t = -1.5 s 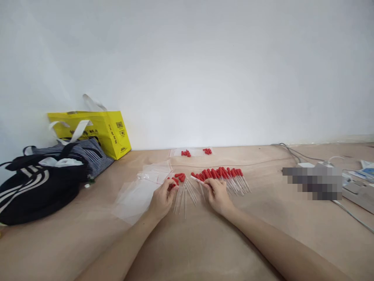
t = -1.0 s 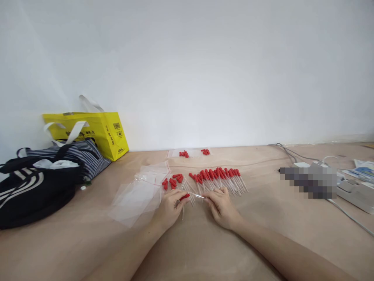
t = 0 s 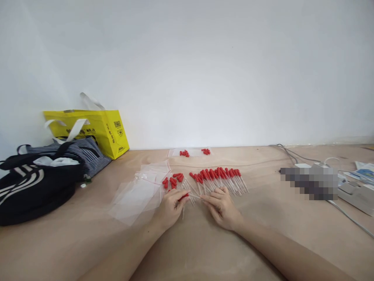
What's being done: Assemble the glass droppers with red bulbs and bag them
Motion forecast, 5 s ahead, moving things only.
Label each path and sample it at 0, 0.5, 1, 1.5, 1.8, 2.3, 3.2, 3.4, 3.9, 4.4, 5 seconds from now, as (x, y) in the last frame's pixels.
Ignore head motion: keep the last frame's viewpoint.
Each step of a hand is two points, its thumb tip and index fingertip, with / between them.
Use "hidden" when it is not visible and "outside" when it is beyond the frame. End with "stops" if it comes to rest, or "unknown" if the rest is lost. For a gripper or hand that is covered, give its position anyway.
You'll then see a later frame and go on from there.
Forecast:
red rubber bulb: (186, 195) (186, 200) (184, 196) (185, 204) (187, 209) (189, 214) (190, 198) (197, 179) hidden hidden hidden
glass dropper tube: (198, 197) (198, 200) (198, 198) (200, 204) (200, 208) (200, 212) (202, 202) (205, 187) hidden hidden hidden
left hand: (188, 197)/(191, 194) (189, 198)/(193, 199) (190, 194)/(193, 194) (192, 204)/(197, 202) (194, 209)/(199, 207) (198, 213)/(202, 210) (191, 205)/(190, 193) (182, 195)/(180, 183) (170, 190)/(172, 188) (172, 190)/(167, 193) (169, 190)/(172, 190)
right hand: (207, 204)/(199, 199) (206, 204)/(201, 205) (206, 203)/(200, 205) (207, 205)/(202, 208) (206, 208)/(202, 212) (201, 209)/(205, 220) (206, 203)/(205, 206) (207, 188)/(205, 188) (200, 182)/(201, 183) (183, 196)/(188, 200) (186, 190)/(188, 195)

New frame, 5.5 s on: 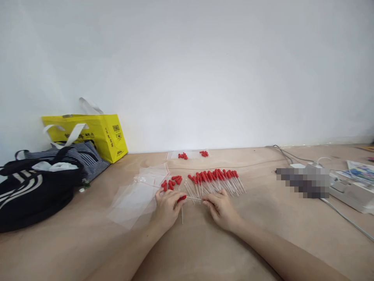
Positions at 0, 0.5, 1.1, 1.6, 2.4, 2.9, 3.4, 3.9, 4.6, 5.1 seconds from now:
red rubber bulb: (182, 198) (182, 199) (182, 203) (188, 211) (186, 206) (185, 204) (200, 183) hidden hidden hidden
glass dropper tube: (196, 199) (195, 199) (194, 203) (199, 209) (198, 206) (197, 205) hidden hidden hidden hidden
glass dropper tube: hidden hidden hidden hidden hidden hidden hidden hidden (186, 188) (203, 188)
left hand: (184, 200)/(187, 198) (184, 200)/(187, 199) (186, 201)/(189, 202) (192, 209)/(194, 213) (192, 208)/(192, 209) (189, 204)/(191, 202) (177, 194)/(178, 192) (176, 195)/(178, 194) (173, 194)/(172, 194) (168, 190)/(169, 187)
right hand: (206, 202)/(202, 205) (206, 202)/(198, 201) (201, 207)/(197, 209) (203, 208)/(203, 214) (200, 205)/(202, 214) (203, 206)/(199, 208) (206, 188)/(203, 187) (198, 186)/(198, 188) (192, 185)/(194, 187) (213, 193)/(207, 192)

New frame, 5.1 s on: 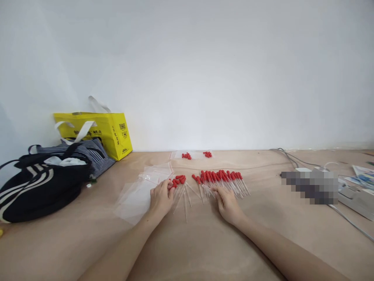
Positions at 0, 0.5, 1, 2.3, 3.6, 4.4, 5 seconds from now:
red rubber bulb: (171, 186) (184, 194) (191, 198) (190, 205) hidden (190, 178) (190, 178)
glass dropper tube: (207, 188) (204, 194) (201, 198) (200, 205) hidden hidden hidden
left hand: (172, 188)/(173, 186) (186, 194)/(187, 195) (191, 199)/(198, 200) (195, 206)/(197, 196) (173, 189)/(174, 188) (168, 186)/(168, 184) (170, 184)/(171, 185)
right hand: (217, 193)/(211, 192) (210, 197)/(208, 200) (207, 201)/(203, 203) (205, 206)/(200, 209) (199, 182)/(198, 180) (192, 188)/(194, 187) (193, 189)/(195, 188)

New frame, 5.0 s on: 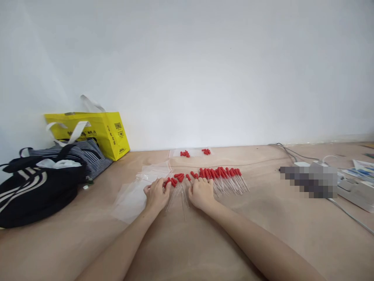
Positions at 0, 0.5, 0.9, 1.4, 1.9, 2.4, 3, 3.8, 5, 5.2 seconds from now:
red rubber bulb: (165, 183) (180, 192) (189, 199) (189, 197) (191, 199) (191, 207) (192, 212) (188, 205) (192, 177) (193, 176)
glass dropper tube: (188, 190) (200, 193) (201, 198) (199, 198) (199, 200) (201, 206) (200, 211) (201, 205) hidden hidden
left hand: (168, 183)/(169, 184) (182, 193)/(185, 194) (189, 199)/(195, 196) (191, 198)/(194, 200) (192, 200)/(195, 201) (195, 207)/(197, 210) (196, 210)/(197, 216) (193, 207)/(194, 209) (166, 185)/(167, 185) (165, 185)/(166, 185)
right hand: (191, 187)/(194, 186) (208, 198)/(199, 193) (208, 200)/(203, 201) (206, 201)/(201, 203) (207, 204)/(201, 205) (212, 208)/(206, 210) (203, 210)/(202, 217) (207, 204)/(207, 212) (197, 185)/(197, 186) (196, 185)/(197, 187)

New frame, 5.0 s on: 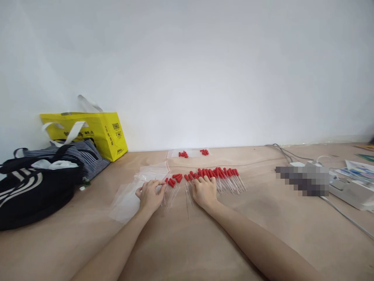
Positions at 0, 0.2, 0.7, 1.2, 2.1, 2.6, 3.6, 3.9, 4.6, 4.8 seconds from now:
red rubber bulb: (166, 181) (166, 181) (165, 184) (164, 183) (191, 200) (191, 200) (195, 210) (194, 212) (191, 203) (191, 204)
glass dropper tube: hidden hidden (184, 190) (198, 189) (200, 203) (200, 202) (201, 211) (201, 212) (201, 203) (201, 204)
left hand: (164, 185)/(166, 185) (164, 185)/(165, 186) (167, 186)/(167, 185) (166, 186)/(166, 185) (191, 202)/(194, 202) (192, 203)/(194, 203) (196, 210)/(197, 216) (196, 212)/(196, 217) (194, 204)/(194, 206) (194, 205)/(194, 210)
right hand: (195, 185)/(195, 187) (194, 186)/(195, 188) (188, 193)/(190, 195) (199, 193)/(198, 194) (209, 206)/(205, 209) (208, 206)/(205, 208) (211, 212)/(208, 217) (209, 212)/(206, 217) (208, 202)/(205, 206) (208, 204)/(205, 208)

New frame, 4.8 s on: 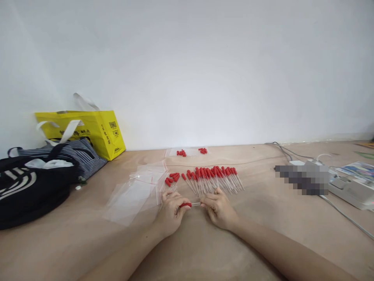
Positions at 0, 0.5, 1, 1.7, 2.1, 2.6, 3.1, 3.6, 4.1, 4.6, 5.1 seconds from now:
red rubber bulb: (186, 205) (184, 194) (186, 175) hidden hidden hidden hidden hidden hidden hidden hidden
glass dropper tube: (197, 204) (196, 198) (190, 183) hidden hidden hidden hidden hidden hidden hidden hidden
red rubber bulb: hidden (168, 182) (168, 182) (168, 183) (168, 183) (169, 183) (169, 182) (175, 192) (181, 192) (182, 195) (184, 197)
glass dropper tube: (177, 208) (177, 208) (177, 208) (175, 206) (175, 199) (179, 196) (196, 192) (197, 196) stops
left hand: (190, 205)/(190, 210) (180, 193)/(183, 192) (167, 187)/(169, 187) (166, 185)/(169, 182) (167, 185)/(169, 183) (166, 183)/(169, 183) (168, 183)/(172, 183) (179, 193)/(179, 194) (179, 195)/(186, 189) (184, 197)/(180, 195) (188, 199)/(188, 196)
right hand: (204, 203)/(201, 208) (204, 200)/(202, 203) (193, 185)/(190, 184) (175, 198)/(182, 200) (177, 200)/(182, 203) (182, 200)/(185, 199) (201, 197)/(193, 196) (203, 200)/(196, 201) (203, 199)/(196, 201) (202, 200)/(196, 202) (200, 200)/(192, 199)

